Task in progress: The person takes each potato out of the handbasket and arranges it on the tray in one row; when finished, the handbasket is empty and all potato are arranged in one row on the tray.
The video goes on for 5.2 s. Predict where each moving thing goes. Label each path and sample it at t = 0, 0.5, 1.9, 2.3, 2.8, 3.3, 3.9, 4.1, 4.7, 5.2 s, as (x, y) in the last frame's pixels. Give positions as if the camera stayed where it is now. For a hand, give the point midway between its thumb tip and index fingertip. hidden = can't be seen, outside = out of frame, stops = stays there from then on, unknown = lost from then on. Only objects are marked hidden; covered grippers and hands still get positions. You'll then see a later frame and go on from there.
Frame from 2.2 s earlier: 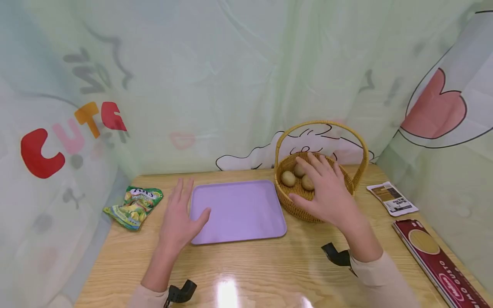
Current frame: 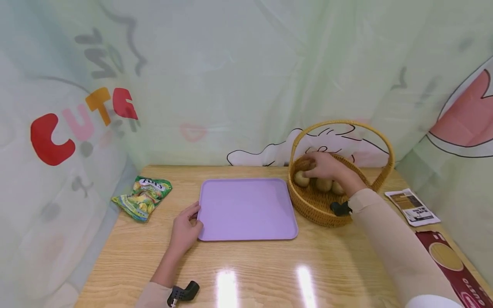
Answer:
small pale potato: (301, 179) (300, 178) (291, 174) (272, 176) (252, 178) (231, 181) (211, 186) stops
right hand: (313, 166) (308, 177) (301, 174) (282, 175) (262, 178) (241, 180) (223, 183) (221, 182) (235, 179) (264, 172)

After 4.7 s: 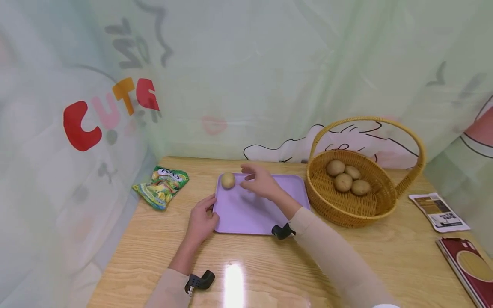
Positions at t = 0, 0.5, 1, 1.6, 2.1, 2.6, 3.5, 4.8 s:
brown potato: (335, 168) (335, 168) (335, 168) (335, 168) (335, 168) (334, 168) (327, 172) (323, 163)
right hand: (252, 174) (282, 168) (305, 157) (336, 151) (347, 157) (344, 163) (335, 170) (332, 162)

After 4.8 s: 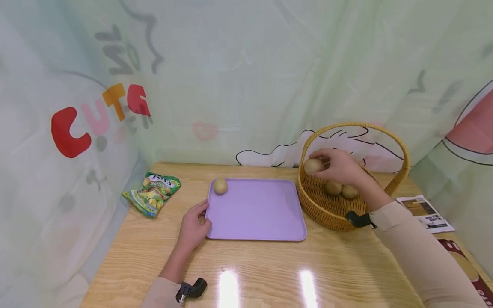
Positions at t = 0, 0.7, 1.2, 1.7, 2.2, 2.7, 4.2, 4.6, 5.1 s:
brown potato: (313, 167) (288, 172) (271, 176) (253, 179) (243, 185) (238, 183) stops
right hand: (322, 166) (298, 173) (279, 176) (262, 180) (252, 182) (246, 182) (271, 182) (291, 178) (320, 171)

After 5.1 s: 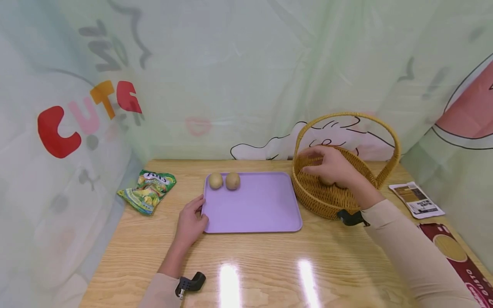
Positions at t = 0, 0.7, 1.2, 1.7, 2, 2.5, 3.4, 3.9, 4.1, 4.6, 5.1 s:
round brown potato: (327, 180) (327, 180) (327, 180) (326, 177) (323, 175) (321, 175) (320, 174) (315, 168) (311, 166) (294, 167) (273, 168)
right hand: (313, 163) (330, 162) (340, 164) (337, 170) (333, 171) (331, 170) (328, 170) (323, 165) (320, 163) (303, 164) (284, 164)

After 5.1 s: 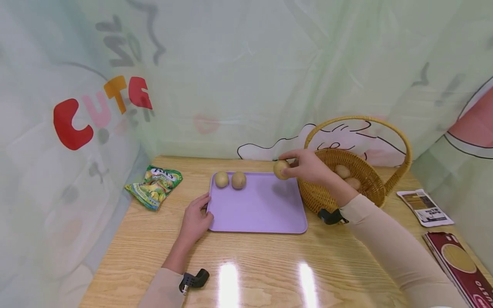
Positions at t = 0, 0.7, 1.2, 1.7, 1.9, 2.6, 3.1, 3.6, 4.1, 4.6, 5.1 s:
round brown potato: (281, 169) (260, 176) (255, 179) stops
right hand: (291, 166) (270, 172) (265, 174) (268, 174) (270, 174) (287, 173) (310, 166) (335, 156) (351, 159) (351, 165) (345, 168)

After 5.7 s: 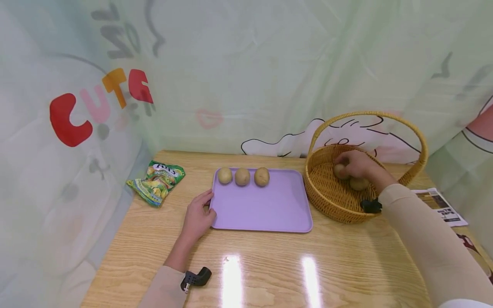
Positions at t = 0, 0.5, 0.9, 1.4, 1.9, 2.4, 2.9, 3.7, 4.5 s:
oval brown potato: (341, 171) (346, 168) (344, 162) (332, 159) (316, 160) (289, 164) (276, 172) (274, 177) (273, 179)
right hand: (348, 167) (352, 161) (351, 159) (341, 156) (325, 156) (299, 161) (287, 167) (283, 171) (302, 163)

